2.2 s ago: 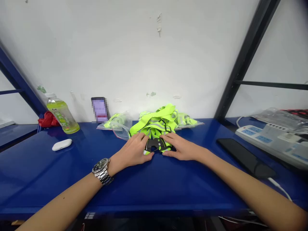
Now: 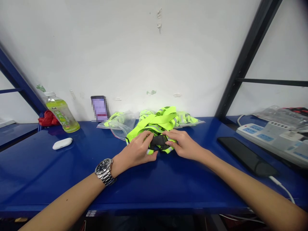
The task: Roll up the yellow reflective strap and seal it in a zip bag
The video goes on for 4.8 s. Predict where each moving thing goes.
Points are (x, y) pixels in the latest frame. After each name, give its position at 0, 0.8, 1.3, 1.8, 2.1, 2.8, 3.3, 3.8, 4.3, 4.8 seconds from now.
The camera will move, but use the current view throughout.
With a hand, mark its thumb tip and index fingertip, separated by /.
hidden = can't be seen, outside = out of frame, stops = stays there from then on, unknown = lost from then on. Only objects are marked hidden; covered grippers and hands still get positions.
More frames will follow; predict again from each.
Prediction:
yellow reflective strap with black buckle: (155, 128) (159, 129) (155, 120) (156, 114) (159, 118) (161, 125) (159, 129) (157, 131) (157, 131) (158, 133)
right hand: (167, 141)/(161, 138) (175, 125)/(170, 122) (171, 129)/(167, 137) (179, 96)/(171, 102) (174, 108)/(177, 106) (178, 133)/(175, 129) (177, 139)/(171, 138) (160, 152)/(166, 151) (164, 149)/(167, 151) (164, 150)/(165, 152)

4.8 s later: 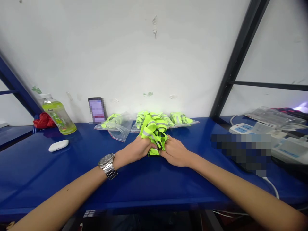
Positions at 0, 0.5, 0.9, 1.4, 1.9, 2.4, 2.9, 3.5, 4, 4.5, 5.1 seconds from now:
yellow reflective strap with black buckle: (154, 133) (152, 134) (153, 132) (152, 133) (152, 131) (151, 131) (149, 134) (147, 134) (150, 136) stops
left hand: (153, 144)/(151, 149) (161, 152)/(163, 142) (160, 145)/(158, 145) (157, 145)/(154, 147) (156, 150)/(158, 144) (151, 147)/(152, 147) (147, 146)/(142, 152) (153, 158)/(148, 150) (150, 148)/(146, 154) (150, 135)/(144, 145) (150, 137)/(145, 142)
right hand: (159, 150)/(161, 151) (159, 156)/(163, 154) (158, 159)/(164, 156) (163, 154)/(162, 149) (159, 155)/(153, 143) (157, 148)/(154, 145) (151, 141)/(156, 146) (153, 142)/(153, 141) (158, 144)/(159, 147) (160, 135)/(159, 139) (155, 150)/(159, 147)

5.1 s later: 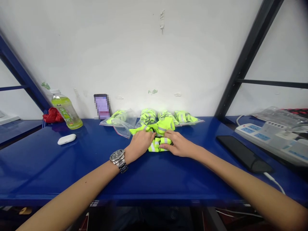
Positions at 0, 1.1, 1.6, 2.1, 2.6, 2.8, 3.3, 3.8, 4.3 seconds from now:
yellow reflective strap with black buckle: (156, 135) (160, 134) (161, 132) (161, 136) (160, 135) (160, 134) (162, 140) (162, 140) (163, 137)
left hand: (155, 134)/(149, 139) (153, 145)/(157, 140) (160, 137)/(157, 129) (150, 145)/(161, 139) (160, 155)/(158, 149) (160, 151)/(155, 149) (156, 137)/(151, 146) (153, 139)/(151, 140) (155, 140)/(151, 144)
right hand: (159, 146)/(164, 144) (166, 140)/(168, 139) (167, 132)/(167, 132) (164, 142)/(165, 139) (163, 143)/(162, 138) (164, 144)/(163, 139) (165, 141)/(164, 137) (157, 159)/(157, 137) (162, 141)/(165, 144)

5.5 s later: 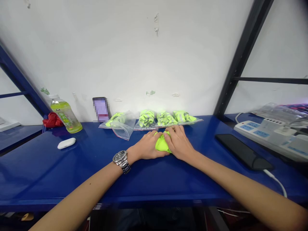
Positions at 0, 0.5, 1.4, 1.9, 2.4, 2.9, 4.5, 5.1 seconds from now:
yellow reflective strap with black buckle: (163, 142) (164, 143) (164, 142) (168, 140) (168, 140) (170, 140) (159, 127) (160, 126)
left hand: (169, 155)/(164, 135) (163, 155)/(163, 133) (164, 150)/(163, 131) (161, 145)/(167, 128) (158, 137)/(168, 129) (164, 137)/(169, 127) (166, 127)/(162, 118) (167, 122)/(160, 113)
right hand: (165, 134)/(166, 136) (166, 148)/(163, 137) (162, 144)/(159, 136) (164, 134)/(164, 138) (163, 131)/(165, 136) (166, 130)/(169, 136) (153, 134)/(163, 111) (152, 137)/(168, 108)

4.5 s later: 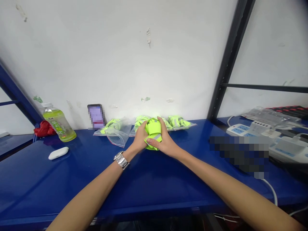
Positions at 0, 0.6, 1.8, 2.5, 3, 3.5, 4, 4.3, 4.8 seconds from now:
yellow reflective strap with black buckle: (154, 133) (154, 133) (158, 135) (159, 135) (161, 133) (159, 135) (151, 145) (154, 148) (155, 153)
clear plastic zip bag: (118, 135) (118, 135) (118, 135) (118, 135) (118, 135) (115, 131) (133, 124) (128, 123) (127, 134)
left hand: (160, 133)/(156, 124) (160, 129)/(154, 120) (152, 135)/(155, 120) (147, 128)/(151, 119) unknown
right hand: (147, 141)/(157, 117) (146, 144)/(161, 115) (155, 129)/(152, 124) (150, 132)/(150, 125) (153, 133)/(155, 124) (151, 135)/(154, 128) (144, 148)/(144, 136) (146, 152)/(145, 142) (146, 156)/(145, 136)

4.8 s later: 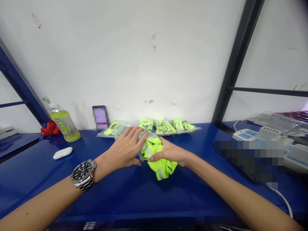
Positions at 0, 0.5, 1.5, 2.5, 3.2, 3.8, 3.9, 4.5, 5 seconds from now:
yellow reflective strap with black buckle: (159, 157) (159, 159) (161, 167) (154, 162) (156, 162) (152, 165) (152, 164) (152, 154) (150, 157)
clear plastic zip bag: (131, 136) (127, 142) (127, 149) (126, 153) (124, 154) (127, 156) (127, 155) (124, 147) (126, 149)
left hand: (140, 158)/(148, 136) (136, 158)/(151, 136) (147, 162)/(171, 146) (149, 162)/(164, 146) (148, 165)/(155, 139) (147, 168)/(165, 148) (148, 167)/(164, 148) (144, 158)/(147, 140) (147, 153)/(154, 143)
right hand: (149, 160)/(149, 139) (150, 163)/(149, 146) (151, 160)/(151, 151) (151, 156)/(152, 139) (153, 164)/(150, 147) (147, 165)/(143, 156) (147, 165)/(145, 154) (149, 154)/(153, 144) (150, 155)/(155, 165)

